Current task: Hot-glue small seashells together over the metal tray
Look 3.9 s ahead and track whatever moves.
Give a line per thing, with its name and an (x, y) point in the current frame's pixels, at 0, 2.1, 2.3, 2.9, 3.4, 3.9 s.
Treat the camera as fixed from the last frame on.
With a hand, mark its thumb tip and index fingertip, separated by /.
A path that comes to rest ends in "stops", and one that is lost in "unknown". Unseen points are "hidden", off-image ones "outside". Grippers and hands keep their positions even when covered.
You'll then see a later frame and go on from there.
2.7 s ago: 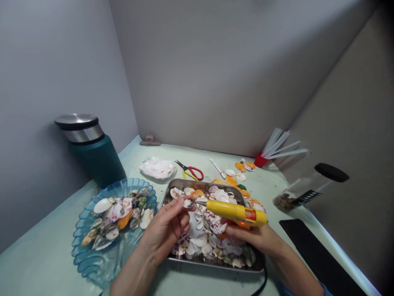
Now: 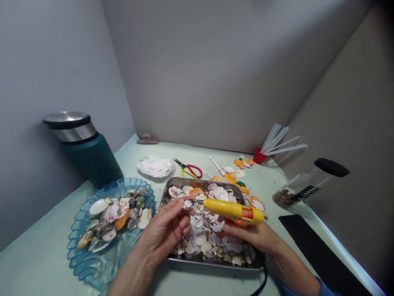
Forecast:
yellow hot glue gun: (236, 212) (241, 203) stops
small white speckled seashell: (188, 205) (128, 202) (131, 204) hidden hidden hidden
left hand: (185, 200)/(191, 199) (124, 199)/(130, 195) (124, 202)/(131, 198) (174, 223)/(173, 227) (188, 237)/(185, 231) (187, 226)/(190, 230)
right hand: (223, 229)/(219, 223) (229, 218)/(224, 212) unknown

